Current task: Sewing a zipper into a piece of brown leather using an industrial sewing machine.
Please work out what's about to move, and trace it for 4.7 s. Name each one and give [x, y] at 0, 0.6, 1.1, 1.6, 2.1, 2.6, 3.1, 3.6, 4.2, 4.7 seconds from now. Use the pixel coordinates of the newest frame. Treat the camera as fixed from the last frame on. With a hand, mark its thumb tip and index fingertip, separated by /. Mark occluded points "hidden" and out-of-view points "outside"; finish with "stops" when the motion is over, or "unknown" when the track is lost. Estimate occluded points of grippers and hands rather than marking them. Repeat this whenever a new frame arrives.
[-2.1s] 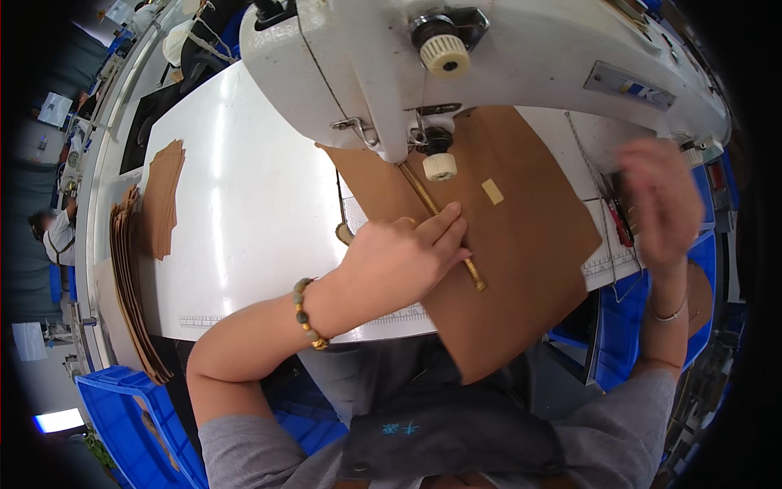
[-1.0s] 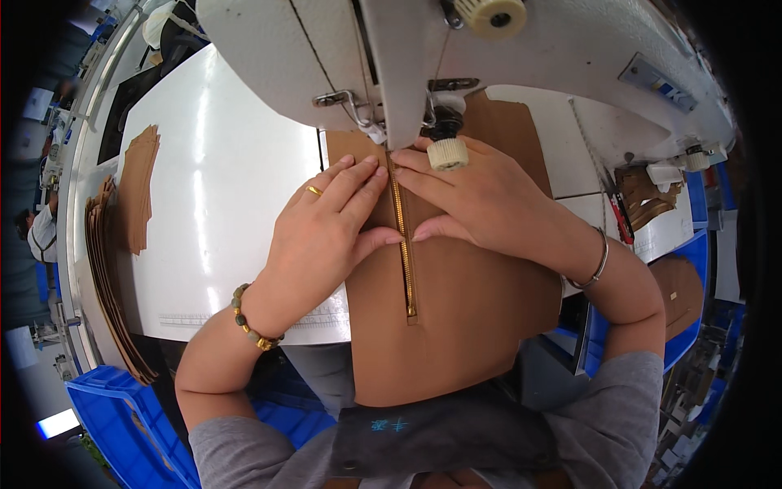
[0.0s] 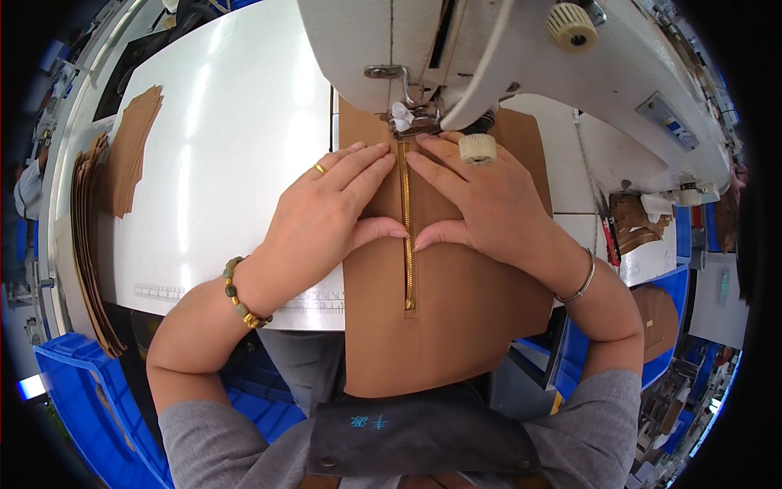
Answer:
brown leather panel with gold zipper: [442, 254] [439, 258] [439, 256] [439, 257] [443, 244] [442, 237] [449, 232] [464, 225] [466, 223] [457, 227]
left hand: [396, 234]/[388, 156] [397, 235]/[391, 159] [397, 232]/[389, 156] [396, 229]/[388, 155] [359, 234]/[370, 188] [377, 314]/[389, 297] [389, 324]/[398, 301] [409, 323]/[403, 312] [409, 328]/[399, 315] [402, 331]/[400, 311]
right hand: [415, 241]/[418, 163] [420, 238]/[421, 164] [418, 235]/[423, 162] [419, 234]/[421, 159] [419, 345]/[402, 307] [476, 364]/[429, 307] [586, 222]/[579, 182] [525, 277]/[506, 258] [525, 184]/[513, 156] [580, 169]/[578, 139]

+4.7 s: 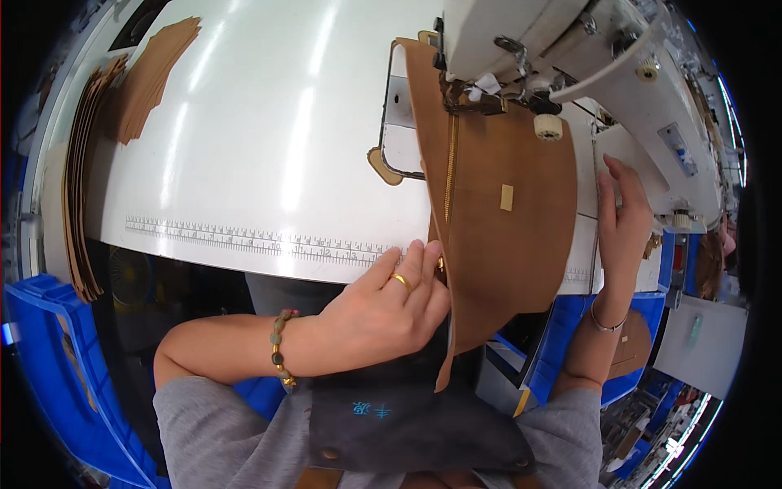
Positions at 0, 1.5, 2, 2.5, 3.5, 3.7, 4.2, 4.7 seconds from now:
brown leather panel with gold zipper: [486, 203] [462, 206] [463, 205] [464, 196] [467, 178] [466, 171] [468, 165] [469, 164]
left hand: [418, 298]/[420, 277] [413, 275]/[429, 178] [415, 277]/[436, 187] [414, 258]/[439, 168] [421, 217]/[434, 134] [424, 204]/[436, 122] [424, 206]/[428, 135] [416, 211]/[430, 158]
right hand: [593, 176]/[595, 152] [438, 259]/[451, 195] [439, 273]/[457, 195] [438, 258]/[457, 179] [440, 213]/[453, 143] [439, 202]/[453, 133] [445, 213]/[452, 161] [445, 218]/[447, 168]

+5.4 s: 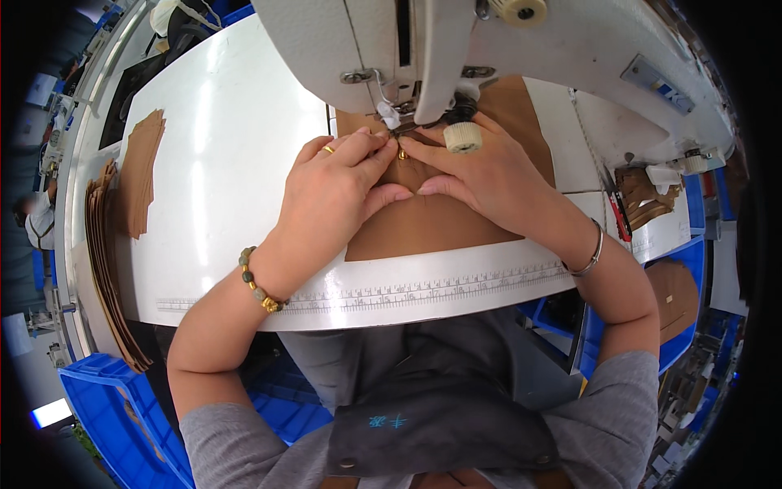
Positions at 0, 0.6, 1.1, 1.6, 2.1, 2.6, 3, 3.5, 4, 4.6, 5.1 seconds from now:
brown leather panel with gold zipper: [434, 156] [434, 151] [434, 140] [434, 141] [432, 148] [431, 140] [429, 135] [428, 133] [431, 131] [431, 146] [452, 163]
left hand: [399, 196]/[388, 146] [400, 198]/[391, 153] [402, 186]/[389, 143] [404, 211]/[392, 156] [402, 217]/[393, 160] [402, 213]/[393, 157] [403, 198]/[392, 142] [402, 196]/[391, 141] [402, 194]/[389, 139] [440, 274]/[430, 254] [434, 295]/[400, 275]
right hand: [425, 195]/[412, 152] [424, 195]/[417, 159] [426, 183]/[414, 147] [426, 176]/[410, 140] [455, 155]/[437, 138] [422, 204]/[410, 158] [420, 188]/[414, 149] [420, 186]/[413, 146] [421, 185]/[409, 142] [535, 172]/[519, 147] [429, 278]/[422, 263]

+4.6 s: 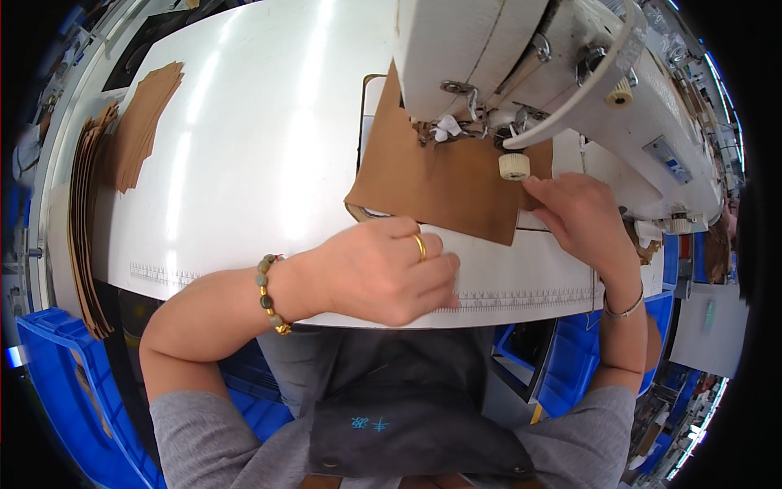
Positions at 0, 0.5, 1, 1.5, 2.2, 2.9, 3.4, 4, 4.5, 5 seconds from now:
brown leather panel with gold zipper: [452, 165] [473, 185] [470, 207] [476, 213] [477, 208] [477, 207] [478, 210] [479, 196] [491, 197] [492, 196]
left hand: [440, 286]/[437, 265] [427, 306]/[396, 282] [426, 329]/[402, 299] [409, 240]/[408, 163] [411, 228]/[405, 154] [412, 226]/[401, 153] [414, 227]/[409, 153] [404, 206]/[403, 151] [401, 211]/[420, 157] [408, 268]/[439, 204]
right hand: [537, 208]/[528, 183] [438, 287]/[439, 271] [434, 240]/[439, 177] [428, 236]/[431, 174] [428, 223]/[436, 166] [495, 128]/[496, 121] [489, 143]/[503, 150] [419, 265]/[437, 235] [276, 193]/[456, 41] [342, 280]/[357, 234]

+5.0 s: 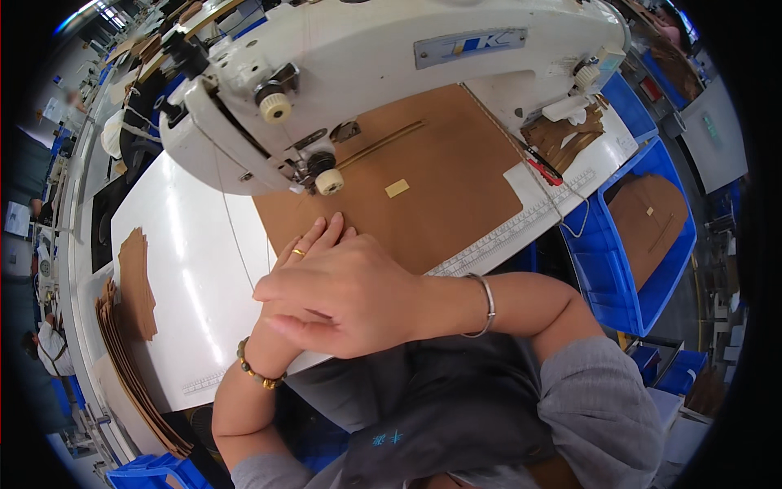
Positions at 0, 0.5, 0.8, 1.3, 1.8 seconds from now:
brown leather panel with gold zipper: [389, 193] [386, 195] [392, 242] [427, 291] [418, 283]
red-handled thread snips: [544, 167] [542, 158] [544, 153] [603, 142] [392, 220]
left hand: [358, 289]/[350, 228] [355, 281]/[350, 231] [362, 322]/[370, 288] [387, 359]/[399, 336] [397, 349]/[406, 327]
right hand: [270, 324]/[255, 293] [540, 160]/[539, 147] [550, 170]/[548, 155] [597, 149]/[600, 142] [408, 219]/[390, 203]

